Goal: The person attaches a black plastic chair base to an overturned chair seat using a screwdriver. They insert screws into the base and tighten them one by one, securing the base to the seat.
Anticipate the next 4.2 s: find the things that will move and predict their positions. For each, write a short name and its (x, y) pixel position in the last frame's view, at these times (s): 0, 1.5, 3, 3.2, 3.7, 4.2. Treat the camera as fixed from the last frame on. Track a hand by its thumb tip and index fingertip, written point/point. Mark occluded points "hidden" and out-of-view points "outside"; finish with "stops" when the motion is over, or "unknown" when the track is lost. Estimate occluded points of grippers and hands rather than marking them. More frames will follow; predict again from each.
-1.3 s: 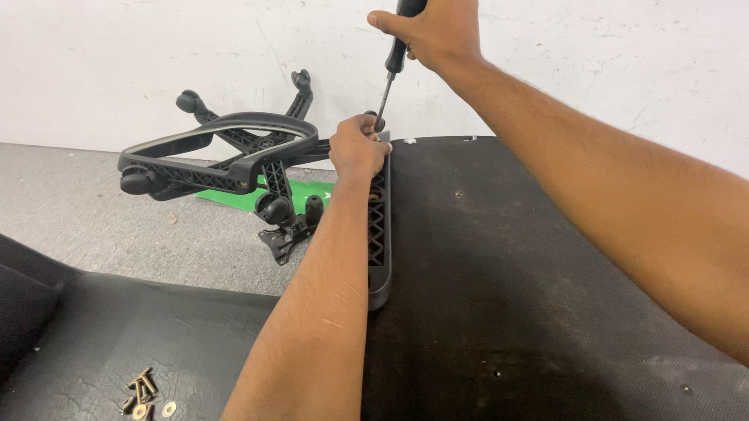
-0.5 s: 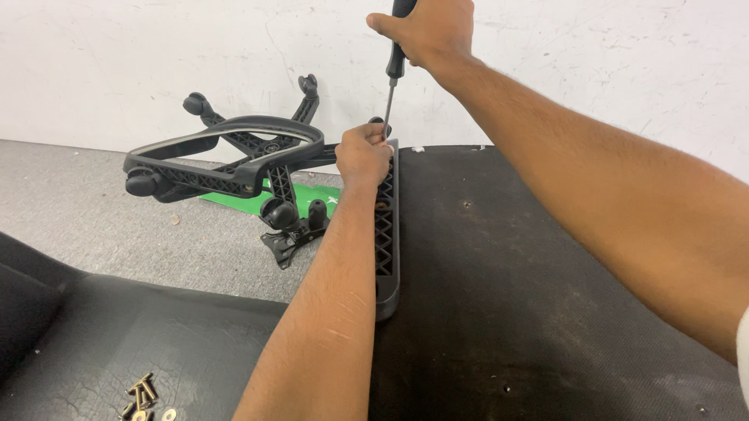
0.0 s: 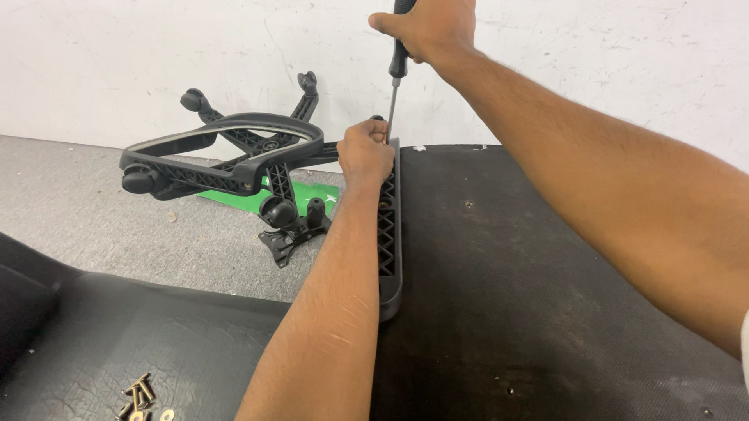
left hand: (384, 150)/(386, 130) (375, 130)/(382, 131) (373, 144)/(385, 133) (372, 146)/(385, 131) (387, 150)/(386, 134) (380, 163)/(382, 130)
right hand: (379, 23)/(407, 34) (395, 22)/outside (392, 29)/outside (391, 32)/outside (383, 42)/outside (380, 52)/outside

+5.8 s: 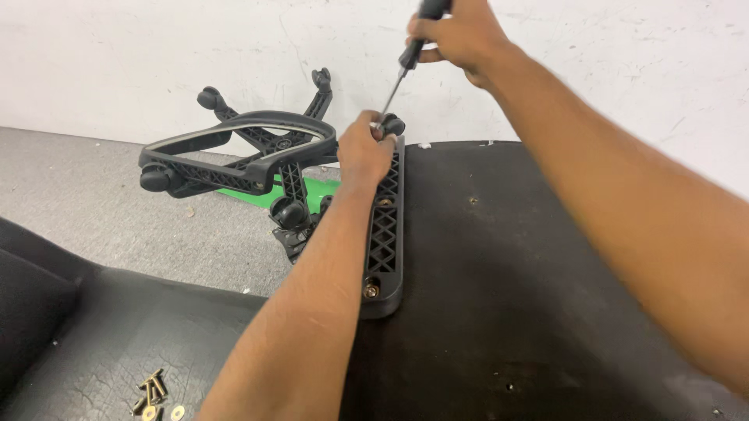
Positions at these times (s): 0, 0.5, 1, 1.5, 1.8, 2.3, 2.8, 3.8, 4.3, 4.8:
black-handled screwdriver: (411, 55) (482, 116) (446, 151) (417, 146) outside (434, 82) (432, 139) outside (436, 145) (452, 6)
left hand: (392, 141)/(382, 125) (388, 142)/(373, 141) (415, 200)/(372, 193) (409, 197)/(382, 197) (410, 199)/(375, 191) (410, 196)/(372, 186) (408, 196)/(368, 186) (407, 199)/(363, 185) (406, 195)/(363, 181) (407, 200)/(356, 176)
right hand: (407, 35)/(417, 4) (499, 103)/(540, 84) (435, 158)/(435, 158) (435, 154)/(435, 146) (483, 39)/(476, 14) (460, 117)/(454, 106) (459, 140)/(460, 149) (492, 71)/(482, 79) (453, 142)/(457, 141) (484, 60)/(474, 73)

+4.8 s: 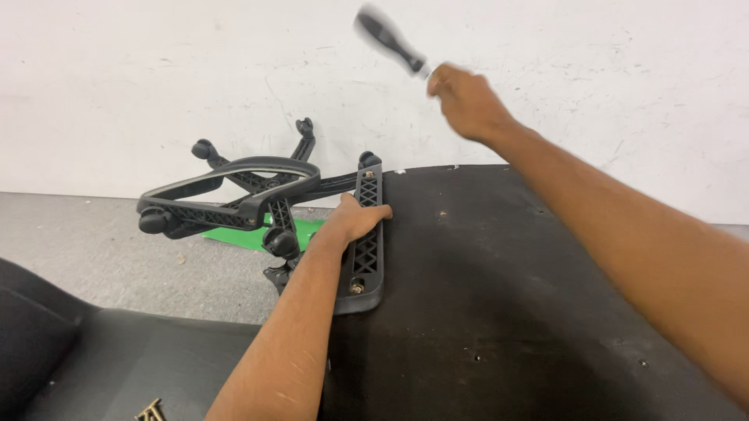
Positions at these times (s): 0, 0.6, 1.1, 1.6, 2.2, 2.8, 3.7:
black-handled screwdriver: (411, 60) (395, 155) (421, 52) (430, 70) (412, 95) (380, 98) (381, 107)
left hand: (389, 215)/(344, 201) (389, 214)/(337, 195) (390, 215)/(349, 198) (393, 201)/(360, 164) (389, 200)/(366, 173) (389, 198)/(366, 172) (390, 194)/(365, 166)
right hand: (440, 97)/(434, 108) (416, 149)/(424, 160) (427, 117)/(429, 120) (432, 91)/(416, 95) (389, 70)/(406, 86) (372, 82)/(388, 26) (367, 90)/(388, 49)

